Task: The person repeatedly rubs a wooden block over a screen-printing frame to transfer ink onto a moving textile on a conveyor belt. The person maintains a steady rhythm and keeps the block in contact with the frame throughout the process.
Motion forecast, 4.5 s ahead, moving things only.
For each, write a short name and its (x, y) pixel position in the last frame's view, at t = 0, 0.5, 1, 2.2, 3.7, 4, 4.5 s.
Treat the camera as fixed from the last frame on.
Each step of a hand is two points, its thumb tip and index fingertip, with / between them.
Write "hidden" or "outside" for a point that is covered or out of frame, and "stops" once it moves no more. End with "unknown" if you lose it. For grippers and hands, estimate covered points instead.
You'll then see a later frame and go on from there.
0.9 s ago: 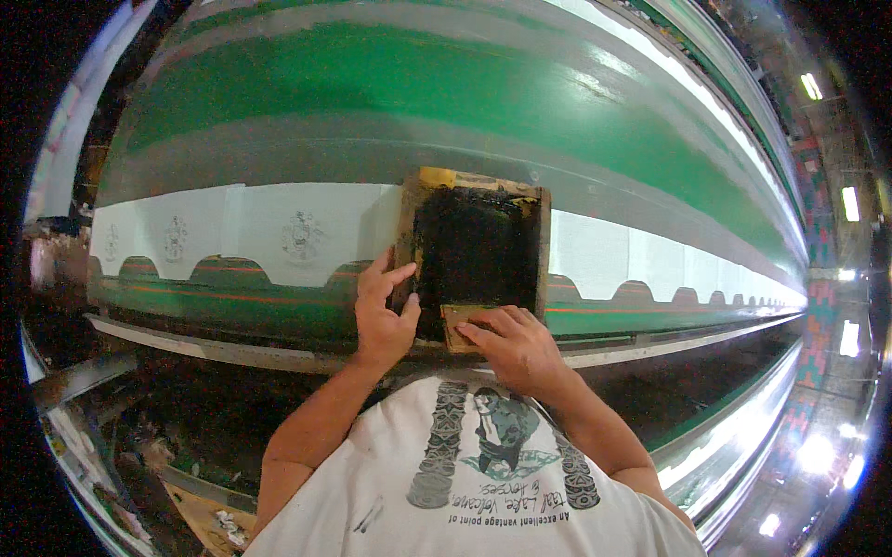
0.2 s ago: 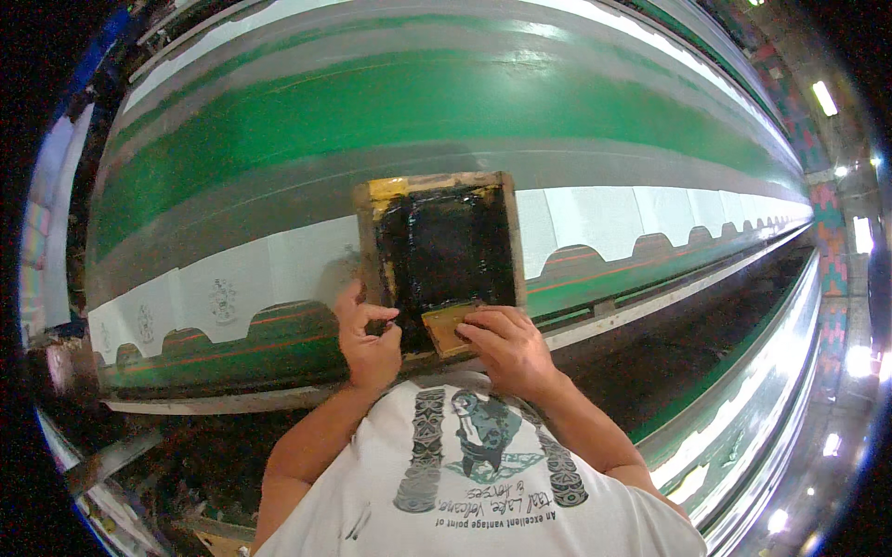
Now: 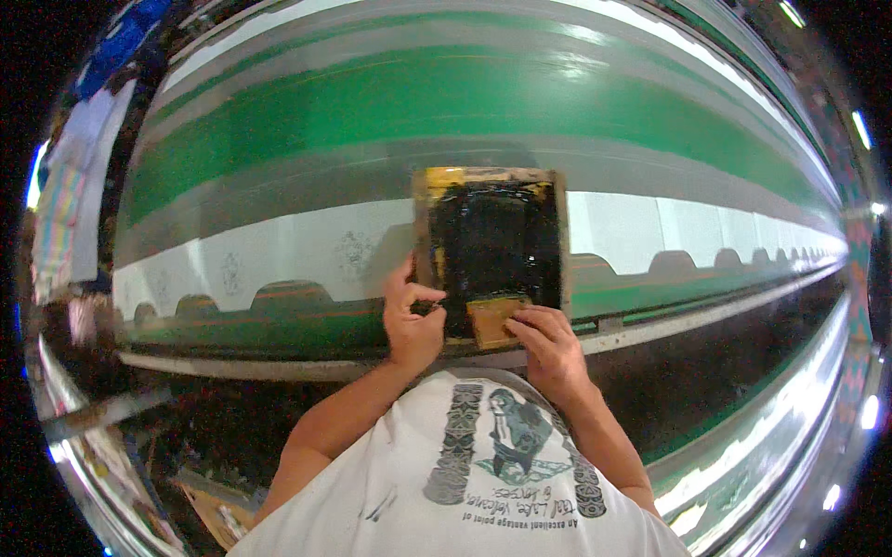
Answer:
wooden screen-printing frame with black ink: (492, 259) (517, 252) (516, 255) (517, 253) (613, 255) (604, 242) (609, 243)
small wooden squeegee block: (498, 322) (523, 313) (524, 256) (528, 325) (622, 234) (608, 208) (614, 280)
left hand: (436, 309)/(438, 296) (457, 300)/(458, 291) (460, 297)/(458, 287) (454, 303)/(458, 288) (570, 282)/(572, 272) stops
right hand: (531, 347)/(511, 320) (545, 330)/(523, 311) (550, 256)/(516, 253) (571, 326)/(570, 304) (633, 242)/(615, 235) (619, 226)/(599, 207) (621, 294)/(604, 283)

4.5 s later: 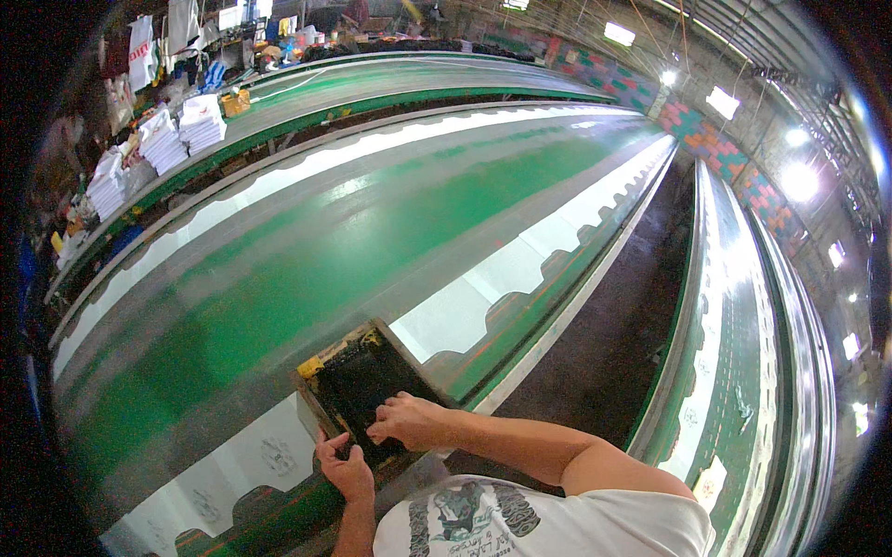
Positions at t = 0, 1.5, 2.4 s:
wooden screen-printing frame with black ink: (371, 397) (459, 327) (457, 332)
small wooden squeegee block: (386, 426) (489, 362) (438, 305)
left hand: (356, 449)/(347, 440) (440, 380)/(438, 372) (431, 373)/(424, 362)
right hand: (397, 434)/(375, 436) (525, 353)/(516, 339) (457, 303)/(433, 313)

